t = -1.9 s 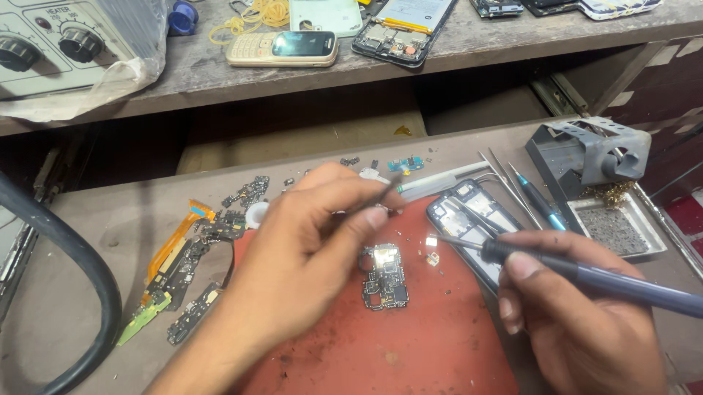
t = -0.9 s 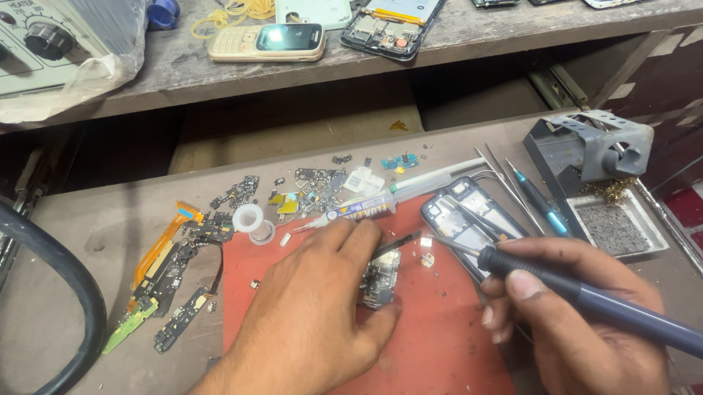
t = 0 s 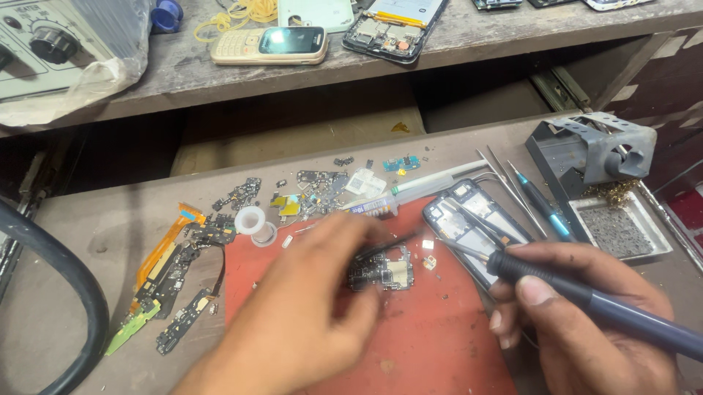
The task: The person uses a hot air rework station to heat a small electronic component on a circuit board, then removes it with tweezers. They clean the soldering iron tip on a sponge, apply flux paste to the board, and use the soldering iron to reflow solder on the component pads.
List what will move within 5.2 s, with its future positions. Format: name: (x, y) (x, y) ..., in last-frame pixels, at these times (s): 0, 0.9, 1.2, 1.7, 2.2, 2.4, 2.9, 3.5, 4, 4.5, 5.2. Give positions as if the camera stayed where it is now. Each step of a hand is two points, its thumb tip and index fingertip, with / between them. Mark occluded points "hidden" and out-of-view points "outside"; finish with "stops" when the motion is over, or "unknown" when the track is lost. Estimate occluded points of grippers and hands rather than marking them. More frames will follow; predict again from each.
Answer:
blue-handled soldering iron: (577, 294) (510, 341) (510, 342) (507, 341) (499, 343) (497, 343) (488, 343) (486, 342) (492, 340) (509, 340) (502, 344)
metal tweezers: (384, 248) (341, 241) (342, 243) (342, 243) (341, 243) (340, 242) (340, 242) (339, 242) (339, 241) (330, 238) (391, 224)
left hand: (368, 288)/(379, 235) (354, 262)/(350, 239) (356, 263)/(347, 254) (357, 263)/(348, 256) (356, 264)/(349, 254) (356, 264)/(349, 254) (354, 262)/(350, 248) (353, 263)/(351, 245) (353, 263)/(351, 246) (353, 257)/(344, 244) (349, 245)/(366, 230)
right hand: (534, 291)/(518, 255) (457, 331)/(467, 301) (457, 329)/(465, 305) (456, 331)/(464, 306) (452, 330)/(461, 306) (450, 331)/(457, 308) (441, 332)/(446, 305) (441, 335)/(451, 304) (448, 332)/(458, 304) (463, 329)/(471, 307) (459, 329)/(462, 309)

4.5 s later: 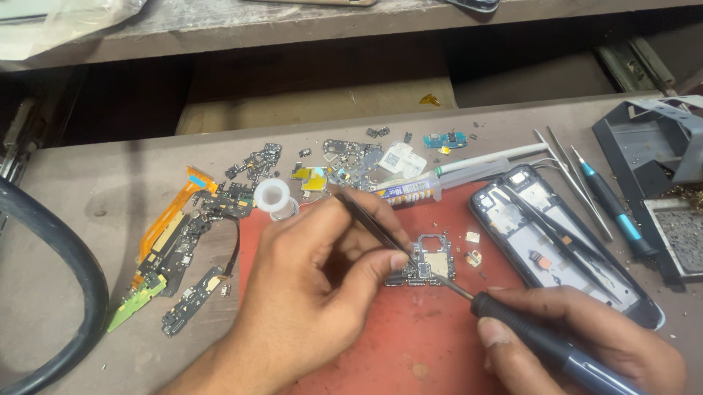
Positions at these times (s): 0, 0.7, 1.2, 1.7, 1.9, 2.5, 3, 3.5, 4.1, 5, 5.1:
metal tweezers: (371, 226) (441, 213) (441, 213) (427, 230) stops
flux paste syringe: (433, 187) (433, 187) (433, 187) (437, 184) (444, 174) (348, 70) (353, 152) (366, 188) (370, 196) (360, 197) (349, 195)
left hand: (396, 251)/(388, 234) (388, 234)/(409, 217) (392, 206)/(391, 175) (409, 195)/(404, 200) (415, 184)/(416, 174) (365, 139)/outside (375, 195)/(234, 2) (389, 224)/(302, 69) (391, 226)/(305, 91) (376, 228)/(293, 87) (367, 225)/(275, 79)

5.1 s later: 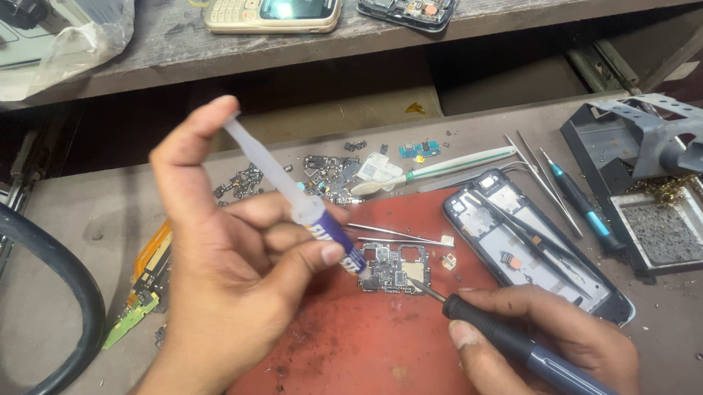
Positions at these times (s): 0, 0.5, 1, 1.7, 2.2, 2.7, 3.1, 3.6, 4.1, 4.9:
blue-handled soldering iron: (518, 348) (517, 348) (514, 349) (514, 349) (515, 350) (516, 353) (516, 354) (503, 355) (495, 356) (502, 357)
metal tweezers: (387, 236) (387, 236) (387, 236) (388, 238) (390, 209) (356, 228) (362, 231) (358, 229) stops
flux paste syringe: (308, 210) (366, 153) (414, 183) stops
left hand: (324, 237)/(225, 109) (340, 185)/(345, 71) (384, 188)/(393, 183) (337, 243)/(355, 234) (338, 238)/(335, 215) (370, 260)/(369, 248) (376, 268)/(345, 272) (371, 264)/(330, 276) (370, 267)/(339, 279) (369, 265)/(340, 276)
right hand: (467, 327)/(475, 306) (466, 325)/(474, 304) (463, 330)/(468, 307) (465, 331)/(470, 310) (466, 330)/(472, 307) (465, 335)/(474, 310) (464, 336)/(472, 312) (453, 340)/(460, 312) (443, 344)/(451, 309) (447, 340)/(458, 309)

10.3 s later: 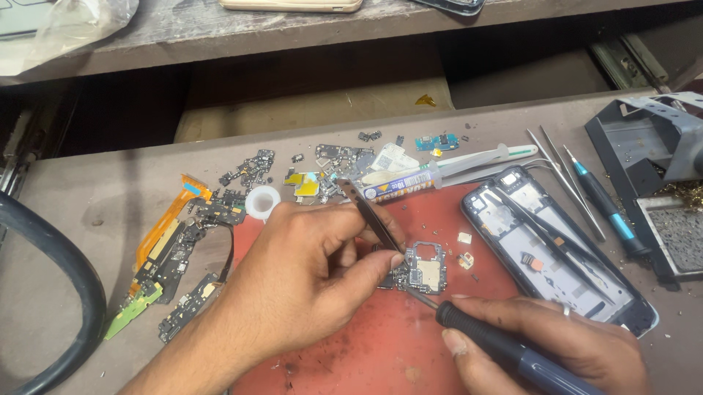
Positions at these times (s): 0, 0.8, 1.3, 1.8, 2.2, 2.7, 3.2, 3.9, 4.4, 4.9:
right hand: (458, 341)/(468, 304) (458, 341)/(470, 309) (461, 343)/(471, 309) (465, 343)/(475, 312) (462, 342)/(472, 309) (463, 340)/(473, 309) (462, 342)/(472, 309) (459, 342)/(469, 307) (466, 343)/(480, 311) (470, 339)/(480, 311)

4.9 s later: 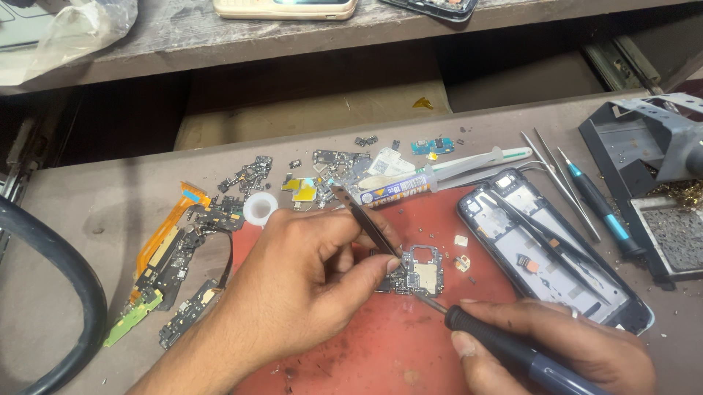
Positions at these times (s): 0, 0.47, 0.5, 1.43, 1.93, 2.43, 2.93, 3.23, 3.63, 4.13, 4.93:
blue-handled soldering iron: (521, 358) (511, 356) (510, 356) (543, 358) (533, 363) stops
right hand: (467, 341)/(477, 313) (458, 343)/(467, 308) (457, 344)/(465, 308) (488, 339)/(505, 316) (477, 344)/(496, 319) (474, 346)/(491, 319) (475, 345)/(491, 319) stops

